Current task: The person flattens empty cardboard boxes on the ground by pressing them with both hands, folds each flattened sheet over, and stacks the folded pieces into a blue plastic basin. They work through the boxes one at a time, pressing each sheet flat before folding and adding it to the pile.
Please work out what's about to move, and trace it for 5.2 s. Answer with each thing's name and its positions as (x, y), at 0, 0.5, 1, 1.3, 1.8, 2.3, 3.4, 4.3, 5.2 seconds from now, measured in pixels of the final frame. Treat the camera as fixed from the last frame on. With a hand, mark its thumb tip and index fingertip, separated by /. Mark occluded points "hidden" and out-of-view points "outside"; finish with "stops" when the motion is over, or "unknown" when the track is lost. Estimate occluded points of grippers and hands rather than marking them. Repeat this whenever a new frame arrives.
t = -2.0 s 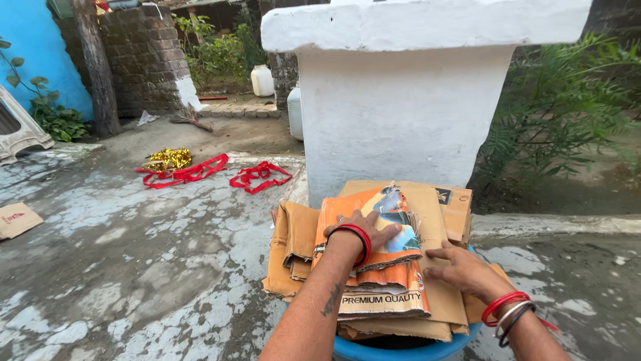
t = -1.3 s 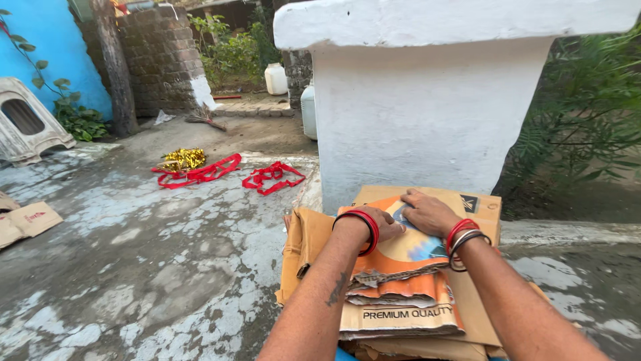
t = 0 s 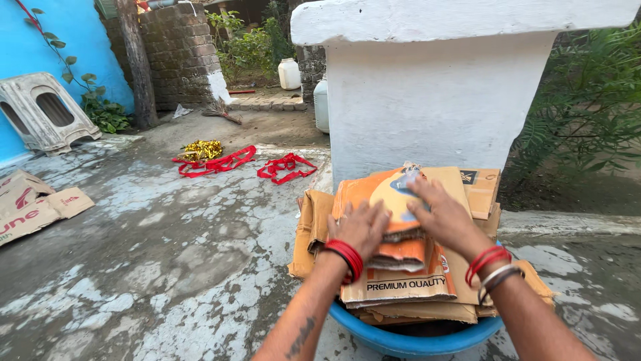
left hand: (387, 218)/(379, 203) (405, 247)/(394, 225) (396, 225)/(386, 208) (387, 211)/(375, 195) (338, 228)/(330, 204) (250, 256)/(243, 225) outside outside unknown
right hand: (411, 206)/(410, 184) (421, 236)/(419, 217) (416, 215)/(414, 194) (411, 199)/(412, 176) (353, 222)/(354, 192) (291, 232)/(293, 204) outside/(38, 344) outside unknown

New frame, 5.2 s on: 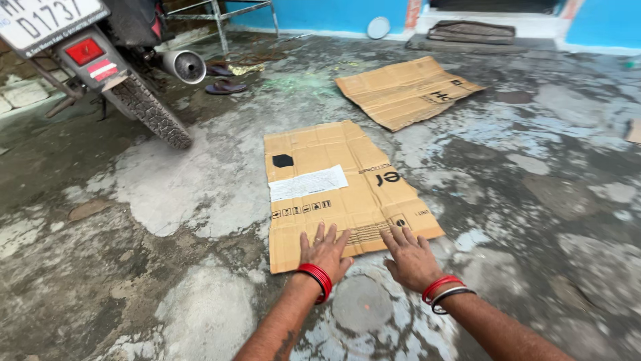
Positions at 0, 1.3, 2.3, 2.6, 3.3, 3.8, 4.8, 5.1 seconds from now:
brown cardboard sheet with white label and black patch: (339, 193) (346, 229) (361, 286) (360, 287) (358, 283) (348, 279) (350, 265) (348, 271)
left hand: (351, 262)/(348, 229) (332, 321)/(330, 288) (320, 315)/(319, 299) outside/(351, 339) outside/(370, 349) outside/(360, 335) (343, 273)/(326, 237) (343, 274)/(324, 248)
right hand: (387, 263)/(384, 230) (382, 308)/(370, 296) (376, 331)/(367, 302) (369, 332)/(362, 306) (369, 330)/(364, 304) (371, 320)/(375, 314) (354, 223)/(362, 231) (354, 246)/(360, 237)

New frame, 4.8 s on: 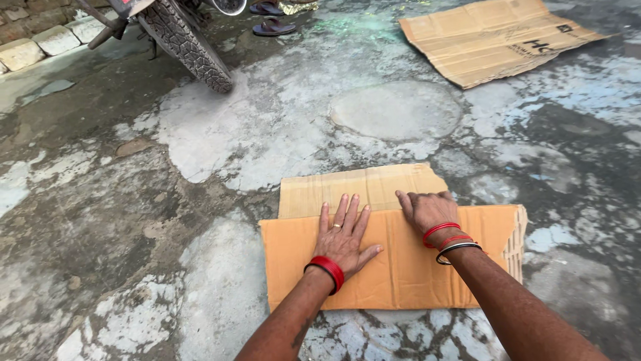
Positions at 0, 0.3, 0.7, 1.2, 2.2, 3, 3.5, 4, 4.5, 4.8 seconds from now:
brown cardboard sheet with white label and black patch: (389, 241) (385, 246) (386, 255) (389, 274) (387, 280) (362, 293) (375, 305) (368, 306) (374, 314) (378, 319)
left hand: (379, 250)/(365, 207) (378, 250)/(362, 217) (377, 268)/(362, 236) (355, 283)/(338, 256) (391, 334)/(377, 292) (380, 329)/(374, 283) (344, 276)/(336, 244) (346, 302)/(342, 275) (338, 265)/(326, 239) (337, 266)/(326, 239)
right hand: (400, 194)/(408, 204) (396, 221)/(404, 211) (395, 243)/(403, 224) (410, 293)/(430, 274) (453, 272)/(476, 247) (417, 311)/(408, 279) outside/(376, 324) (360, 313)/(367, 283) (348, 327)/(358, 287) (349, 330)/(359, 292)

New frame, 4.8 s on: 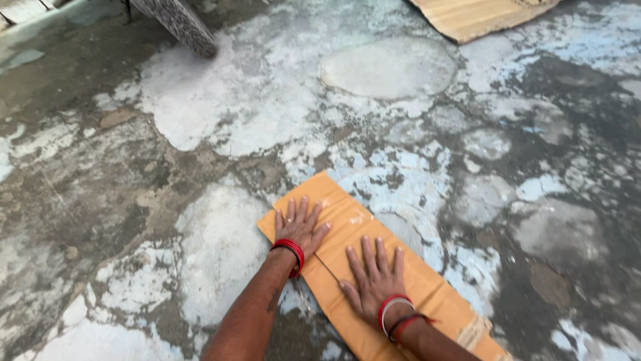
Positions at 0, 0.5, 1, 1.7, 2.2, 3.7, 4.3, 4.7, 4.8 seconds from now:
brown cardboard sheet with white label and black patch: (373, 273) (390, 271) (398, 262) (399, 268) (392, 264) (363, 262) (364, 261) (368, 253) (367, 253)
left hand: (332, 225)/(320, 201) (368, 221)/(350, 196) (379, 222)/(343, 198) (392, 222)/(349, 193) (361, 267)/(386, 253) (369, 267)/(363, 251) (373, 276)/(355, 247) (363, 273)/(351, 240) (361, 272)/(350, 240)
right hand: (345, 284)/(354, 249) (367, 262)/(382, 229) (384, 257)/(401, 228) (423, 258)/(420, 262) (436, 273)/(444, 244) (448, 213)/(483, 202) (447, 215)/(459, 221) (455, 210)/(452, 206) (451, 212)/(450, 204)

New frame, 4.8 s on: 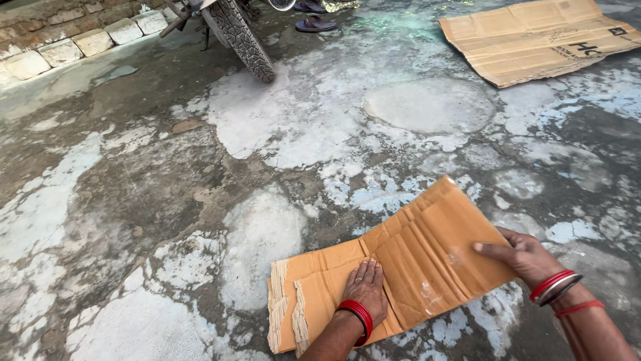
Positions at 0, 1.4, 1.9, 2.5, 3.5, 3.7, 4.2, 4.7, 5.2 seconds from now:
brown cardboard sheet with white label and black patch: (391, 276) (365, 273) (334, 277) (337, 289) (337, 300) (336, 302) (334, 302) (344, 301) (346, 299)
left hand: (384, 293)/(376, 261) (383, 290)/(365, 249) (269, 231)/(265, 229) (305, 266)/(298, 241) (331, 277)/(315, 250) (345, 275)/(335, 253) (344, 279)/(346, 255) (362, 267)/(349, 243) (353, 274)/(338, 248)
right hand: (479, 246)/(479, 239) (394, 262)/(396, 231) (348, 306)/(332, 252) outside/(289, 302) (344, 307)/(353, 268) (349, 307)/(358, 270) (359, 295)/(394, 275) (384, 281)/(398, 257) (361, 275)/(372, 265)

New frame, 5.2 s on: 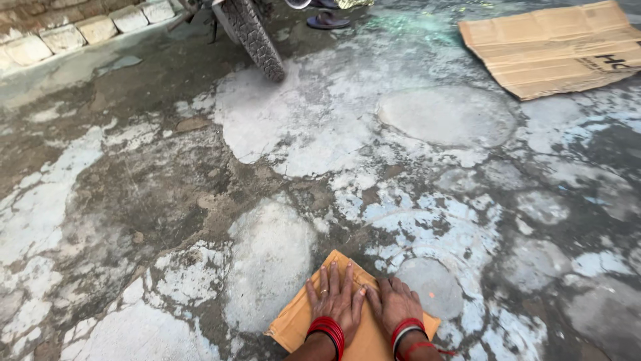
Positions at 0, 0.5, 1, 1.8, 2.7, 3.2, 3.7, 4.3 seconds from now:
brown cardboard sheet with white label and black patch: (353, 316) (396, 316) (396, 314) (394, 314) (398, 320) (394, 316) (395, 315) (425, 272)
left hand: (361, 292)/(347, 263) (398, 297)/(383, 266) (394, 313)/(378, 282) (391, 297)/(383, 262) (391, 309)/(377, 275) (384, 314)/(373, 282) (352, 272)/(330, 254) (341, 217)/(364, 228)
right hand: (369, 291)/(380, 280) (438, 319)/(465, 322) (403, 314)/(425, 283) (420, 311)/(431, 280) (415, 326)/(437, 294) (419, 297)/(447, 280) (434, 286)/(439, 295) (405, 304)/(412, 272)

